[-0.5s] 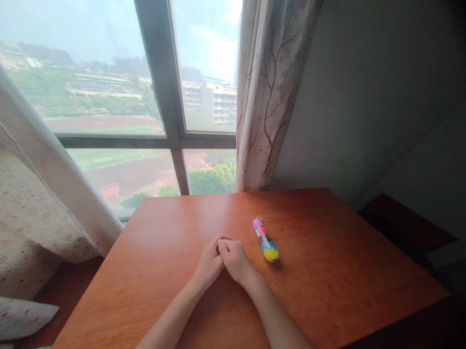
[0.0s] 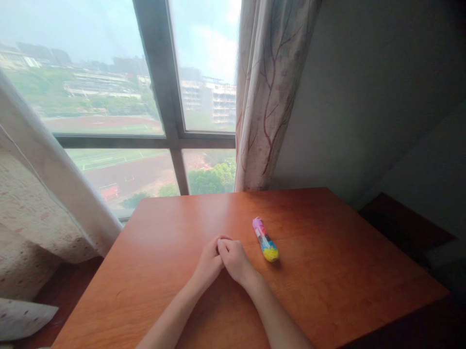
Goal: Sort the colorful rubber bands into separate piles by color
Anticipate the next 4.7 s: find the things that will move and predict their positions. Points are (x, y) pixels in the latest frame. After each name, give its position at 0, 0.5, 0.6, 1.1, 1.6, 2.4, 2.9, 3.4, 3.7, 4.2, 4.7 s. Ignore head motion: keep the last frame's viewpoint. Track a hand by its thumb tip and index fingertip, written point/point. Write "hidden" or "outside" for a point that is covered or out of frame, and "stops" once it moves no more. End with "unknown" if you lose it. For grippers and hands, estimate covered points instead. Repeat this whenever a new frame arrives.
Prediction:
right hand: (219, 242)/(219, 259) (219, 241)/(219, 259) (219, 241)/(219, 259) (219, 241)/(217, 259) (220, 241)/(219, 258) (218, 242)/(220, 258) (213, 242)/(214, 259) (213, 254)/(217, 264) (214, 254)/(214, 268) (216, 249)/(214, 265) (218, 245)/(215, 262)

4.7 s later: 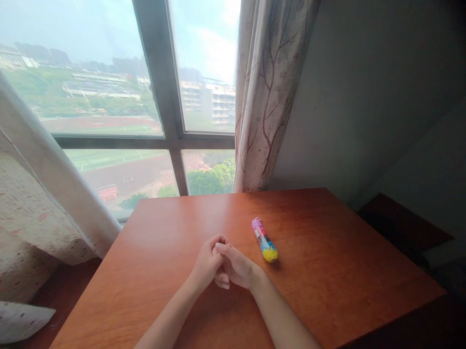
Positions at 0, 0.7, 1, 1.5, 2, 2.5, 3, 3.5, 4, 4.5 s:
clear tube of colorful rubber bands: (265, 241) (265, 241) (265, 241) (265, 241) (272, 242) (260, 240) (237, 242) (236, 240) (234, 241) (231, 242)
left hand: (228, 248)/(227, 250) (228, 260)/(233, 251) (228, 259)/(231, 253) (231, 243)/(232, 248) (231, 248)/(232, 244) (234, 251)/(235, 243) (236, 255)/(237, 238) (235, 246)/(233, 239) (235, 245)/(232, 240) (229, 237)/(231, 247)
right hand: (217, 245)/(214, 263) (215, 254)/(215, 271) (215, 253)/(214, 271) (215, 245)/(216, 260) (259, 227)/(261, 215) (251, 232)/(248, 218) (249, 223)/(250, 220) (251, 221)/(257, 238) (252, 223)/(257, 238) (249, 226)/(248, 234)

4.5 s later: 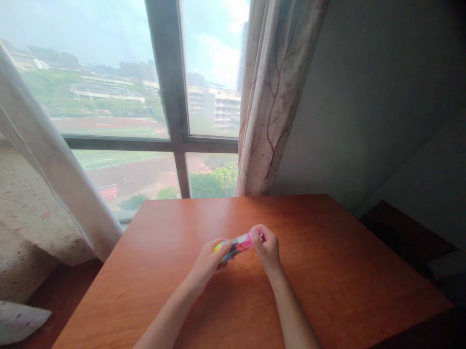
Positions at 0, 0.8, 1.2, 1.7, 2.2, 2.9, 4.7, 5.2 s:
clear tube of colorful rubber bands: (235, 246) (234, 244) (230, 240) (235, 244) (230, 241) (137, 243) (127, 243) (133, 248)
pink tube cap: (256, 236) (255, 234) (251, 229) (257, 231) (257, 233) (192, 231) (170, 223) (170, 223)
left hand: (233, 241)/(235, 251) (234, 240)/(233, 245) (229, 236)/(230, 243) (233, 240)/(232, 246) (228, 237)/(229, 244) (138, 242)/(140, 244) (128, 241)/(115, 235) (134, 241)/(125, 235)
right hand: (253, 231)/(252, 239) (252, 233)/(249, 222) (249, 235)/(249, 222) (255, 226)/(252, 225) (264, 222)/(255, 225) (187, 231)/(187, 228) (167, 240)/(165, 241) (175, 247)/(173, 249)

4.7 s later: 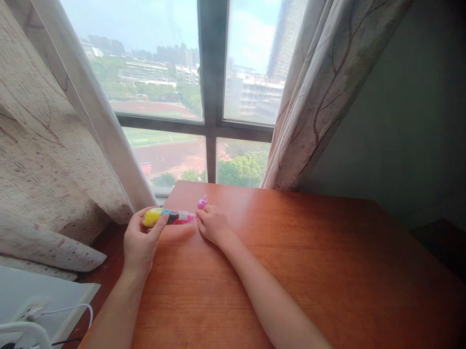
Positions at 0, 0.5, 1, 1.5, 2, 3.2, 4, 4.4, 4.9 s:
clear tube of colorful rubber bands: (169, 217) (173, 222) (184, 211) (182, 217) (187, 206) (177, 210) (182, 214) (182, 214) (178, 213)
left hand: (168, 214)/(157, 207) (173, 216)/(164, 209) (192, 210)/(182, 200) (186, 210)/(177, 204) (195, 213)/(192, 208) (187, 215)/(182, 212) (194, 217)/(190, 216) (198, 222)/(192, 216) (189, 216)/(182, 212)
right hand: (199, 219)/(196, 220) (206, 227)/(204, 229) (214, 227)/(208, 225) (206, 233)/(203, 224) (200, 229)/(201, 216) (200, 232)/(200, 230) (197, 235)/(192, 222) (198, 227)/(201, 227) (198, 233)/(196, 230)

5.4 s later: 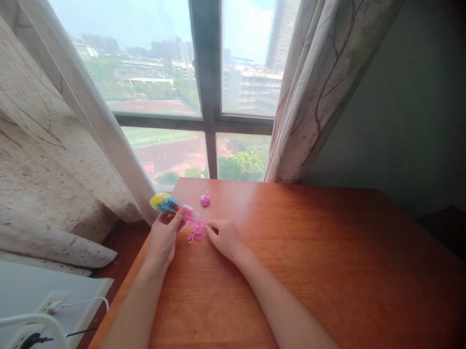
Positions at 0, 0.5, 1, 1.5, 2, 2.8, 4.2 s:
clear tube of colorful rubber bands: (175, 207) (177, 208) (178, 209) (177, 209) (183, 210) (183, 210) (166, 223)
left hand: (187, 209)/(181, 209) (188, 209)/(183, 209) (186, 208)/(185, 208) (186, 208)/(183, 209) (187, 208)/(189, 211) (195, 213)/(192, 212) (187, 228)/(177, 222)
right hand: (205, 228)/(199, 228) (203, 236)/(199, 234) (199, 234)/(197, 229) (201, 234)/(200, 236) (200, 242)/(193, 216) (198, 225)/(191, 222) (205, 238)/(197, 235)

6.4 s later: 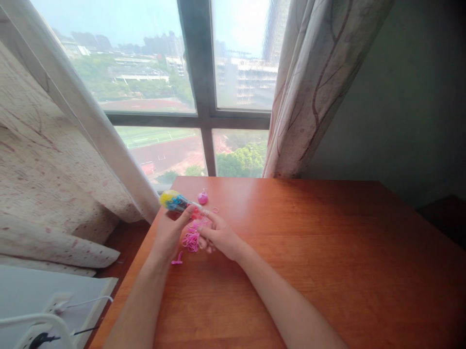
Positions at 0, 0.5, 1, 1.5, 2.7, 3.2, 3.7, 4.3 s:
clear tube of colorful rubber bands: (181, 205) (183, 205) (169, 203) (172, 205) (178, 205) (160, 203) (168, 203) (179, 204)
bunch of red rubber bands: hidden (202, 216) (198, 227) (196, 226) (202, 221) (199, 226) stops
left hand: (194, 208)/(191, 207) (199, 210)/(193, 207) (182, 207)/(178, 206) (184, 206)/(179, 208) (193, 208)/(186, 208) (177, 205)/(172, 206) (185, 206)/(178, 208) (193, 212)/(184, 208)
right hand: (195, 229)/(192, 213) (200, 221)/(204, 221) (208, 227)/(203, 222) (204, 232)/(195, 219) (196, 224)/(193, 215) (204, 236)/(194, 235) (203, 237)/(201, 235) (209, 228)/(203, 228)

